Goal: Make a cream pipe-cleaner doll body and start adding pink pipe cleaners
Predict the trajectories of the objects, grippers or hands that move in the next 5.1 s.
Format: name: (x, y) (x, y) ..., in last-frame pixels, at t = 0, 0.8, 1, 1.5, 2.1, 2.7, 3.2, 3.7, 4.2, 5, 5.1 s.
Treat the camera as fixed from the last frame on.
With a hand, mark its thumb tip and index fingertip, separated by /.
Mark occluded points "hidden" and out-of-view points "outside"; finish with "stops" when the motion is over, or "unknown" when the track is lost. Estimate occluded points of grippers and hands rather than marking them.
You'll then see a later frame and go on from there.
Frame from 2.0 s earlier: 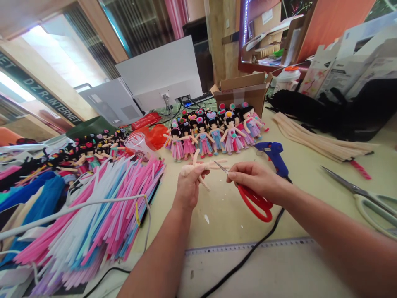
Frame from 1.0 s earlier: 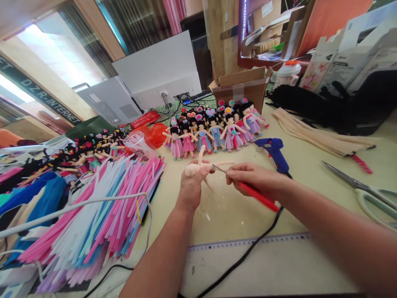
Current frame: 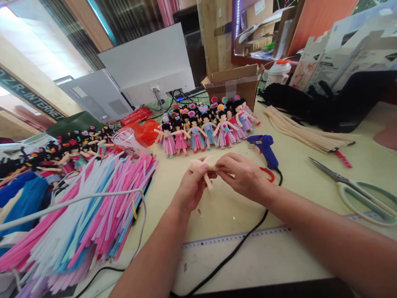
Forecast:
cream pipe-cleaner doll body: (205, 169) (209, 166) (210, 166) (208, 166) (209, 163) (216, 173) (209, 169) (212, 168) (215, 173) (217, 171) (217, 170)
left hand: (210, 164)/(209, 162) (213, 167)/(213, 168) (212, 166)/(212, 168) (212, 166)/(212, 169) (208, 164)/(209, 173) (215, 173)/(215, 176) (207, 167)/(206, 172) (205, 160)/(209, 172) (213, 169)/(212, 174) (217, 169)/(213, 176) (213, 166)/(213, 175)
right hand: (218, 169)/(218, 174) (210, 170)/(219, 176) (210, 172)/(216, 176) (207, 176)/(216, 182) (210, 174)/(221, 177) (220, 163)/(222, 161) (224, 154)/(229, 161) (212, 175)/(222, 182) (215, 169)/(217, 170) (221, 164)/(221, 167) (222, 165)/(217, 165)

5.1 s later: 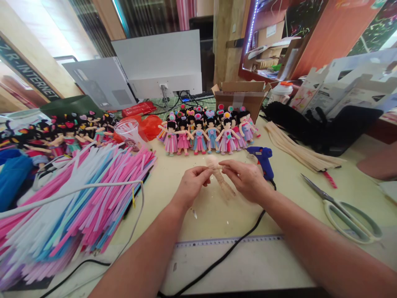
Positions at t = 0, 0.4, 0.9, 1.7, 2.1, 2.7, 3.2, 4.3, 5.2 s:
cream pipe-cleaner doll body: (217, 173) (218, 170) (219, 170) (214, 171) (212, 166) (213, 166) (213, 165) (211, 174) (212, 161)
left hand: (215, 168)/(213, 177) (215, 168)/(215, 176) (215, 170)/(213, 173) (211, 166)/(211, 173) (208, 164)/(208, 170) (208, 166)/(210, 167) (204, 161)/(203, 167) (216, 169)/(213, 173) (218, 173)/(213, 162)
right hand: (223, 169)/(218, 168) (224, 168)/(220, 168) (228, 171)/(217, 167) (221, 169)/(216, 172) (226, 157)/(221, 162) (228, 162)/(223, 161) (213, 175)/(220, 185) (212, 182)/(218, 189) (218, 182)/(216, 178)

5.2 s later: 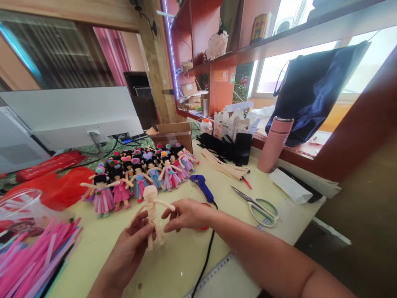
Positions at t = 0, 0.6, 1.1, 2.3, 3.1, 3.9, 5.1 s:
black pipe cleaner: hidden hidden hidden (231, 161) (221, 160) (224, 160) (223, 164)
left hand: (158, 223)/(155, 210) (151, 223)/(145, 211) (152, 222)/(147, 210) (152, 222)/(148, 210) (151, 221)/(148, 212) (149, 220)/(150, 212) (146, 223)/(148, 214)
right hand: (162, 233)/(162, 227) (237, 156)/(234, 158) (235, 157)/(232, 158) (242, 164)/(244, 167) (228, 166)/(229, 163) (232, 160)/(231, 161) (212, 156)/(215, 158)

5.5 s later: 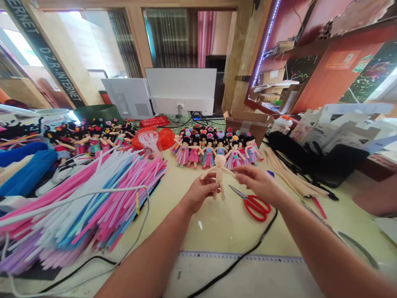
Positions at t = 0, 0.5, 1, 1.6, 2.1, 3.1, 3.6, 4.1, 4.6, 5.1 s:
cream pipe-cleaner doll body: (219, 174) (225, 182) (223, 181) (221, 178) (220, 178) (205, 171) (202, 171) (204, 167) (202, 163) (183, 167)
left hand: (224, 185)/(221, 178) (229, 193)/(227, 186) (229, 191)/(226, 187) (226, 190)/(225, 183) (226, 189)/(223, 184) (210, 174)/(206, 175) (207, 172)/(205, 176) (210, 173)/(207, 174) (209, 168)/(205, 168) (192, 168)/(187, 169)
right hand: (233, 176)/(232, 174) (226, 181)/(228, 187) (233, 174)/(227, 179) (225, 182)/(222, 180) (239, 172)/(239, 177) (249, 123)/(251, 134) (252, 111)/(253, 114) unknown

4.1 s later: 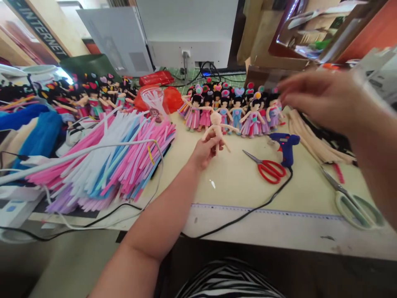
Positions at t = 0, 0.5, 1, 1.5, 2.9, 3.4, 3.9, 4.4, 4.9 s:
cream pipe-cleaner doll body: (217, 131) (216, 125) (194, 129) (196, 126) (193, 126) (184, 123) (185, 122) (188, 123) (189, 122)
red-handled scissors: (266, 167) (266, 167) (261, 166) (271, 177) (318, 191) stops
left hand: (224, 136)/(220, 138) (225, 130)/(219, 131) (204, 131)/(199, 132) (203, 132)/(198, 133) (200, 129)/(196, 130) (192, 125)/(189, 128) (192, 124)/(189, 127) (195, 127)/(192, 129) (197, 127)/(193, 129)

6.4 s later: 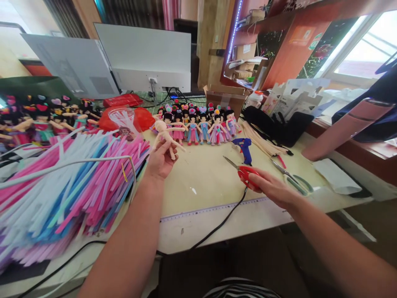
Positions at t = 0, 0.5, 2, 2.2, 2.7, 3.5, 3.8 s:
red-handled scissors: (246, 175) (227, 187) (216, 181) (216, 191) (228, 189) (236, 178) (234, 182)
right hand: (246, 172)/(236, 172) (228, 191)/(221, 185) (214, 189)/(209, 185) (217, 194)/(211, 190) (228, 194)/(221, 189) (232, 187)/(225, 184) (232, 190)/(225, 186)

